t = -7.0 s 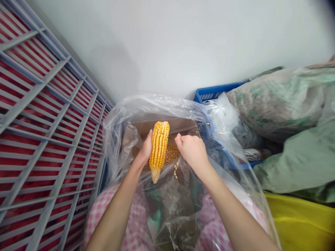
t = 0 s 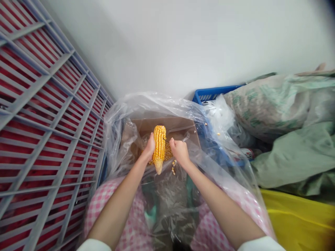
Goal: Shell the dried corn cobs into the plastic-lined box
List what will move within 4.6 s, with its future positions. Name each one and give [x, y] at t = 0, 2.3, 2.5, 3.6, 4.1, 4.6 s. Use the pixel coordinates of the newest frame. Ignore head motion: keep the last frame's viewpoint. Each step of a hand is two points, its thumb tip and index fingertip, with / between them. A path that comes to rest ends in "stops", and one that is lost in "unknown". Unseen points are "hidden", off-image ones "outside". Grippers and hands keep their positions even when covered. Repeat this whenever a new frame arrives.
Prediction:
thin metal prying tool: [167, 140] [164, 134] [165, 134] [170, 140] [172, 135] [168, 132]
right hand: [172, 139]/[170, 149] [168, 133]/[167, 145] [168, 132]/[167, 144] [173, 137]/[173, 145] [178, 132]/[180, 139] [175, 130]/[176, 137]

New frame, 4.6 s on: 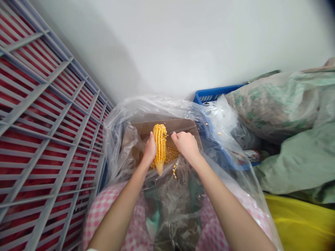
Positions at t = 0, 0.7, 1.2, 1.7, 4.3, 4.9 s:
right hand: [175, 134]/[177, 141] [177, 136]/[179, 142] [168, 137]/[169, 146] [172, 133]/[175, 141] [171, 133]/[173, 141] [173, 130]/[175, 139]

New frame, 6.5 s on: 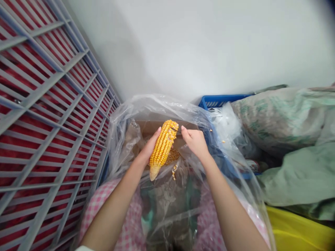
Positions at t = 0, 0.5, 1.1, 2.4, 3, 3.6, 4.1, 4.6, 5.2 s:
thin metal prying tool: [177, 130] [179, 132] hidden [172, 136] [170, 133] [171, 142] [171, 143] [172, 138] [167, 137]
left hand: [162, 128]/[173, 138] [169, 132]/[170, 134] [166, 134]/[160, 137] [159, 130]/[168, 138] [158, 128]/[162, 132] [166, 134]/[160, 139] [163, 132]/[158, 138] [161, 130]/[168, 139] [155, 126]/[167, 133]
right hand: [183, 128]/[185, 143] [185, 128]/[184, 141] [177, 133]/[177, 141] [175, 134]/[175, 145] [174, 134]/[180, 146] [178, 140]/[181, 148] [177, 142]/[175, 151] [177, 136]/[178, 146] [174, 135]/[174, 147]

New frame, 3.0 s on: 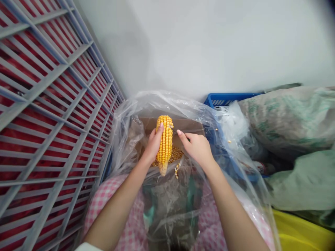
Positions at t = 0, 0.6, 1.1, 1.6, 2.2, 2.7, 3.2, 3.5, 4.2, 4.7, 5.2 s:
thin metal prying tool: [174, 131] [175, 140] [175, 142] [176, 136] [172, 135] [180, 129] [177, 132] [175, 133] [176, 133] stops
left hand: [163, 125]/[166, 130] [170, 132]/[164, 137] [167, 131]/[161, 136] [166, 128]/[173, 137] [160, 124]/[172, 132] [161, 127]/[171, 134] [157, 127]/[169, 131] [160, 125]/[169, 130] [157, 123]/[164, 127] [157, 122]/[169, 128] [158, 122]/[173, 129]
right hand: [179, 132]/[184, 145] [183, 138]/[185, 147] [181, 141]/[179, 150] [181, 135]/[182, 145] [179, 134]/[178, 146] [186, 126]/[187, 143] [183, 128]/[181, 139] [181, 131]/[181, 142] [183, 131]/[183, 145] [186, 132]/[188, 146] [183, 135]/[191, 146]

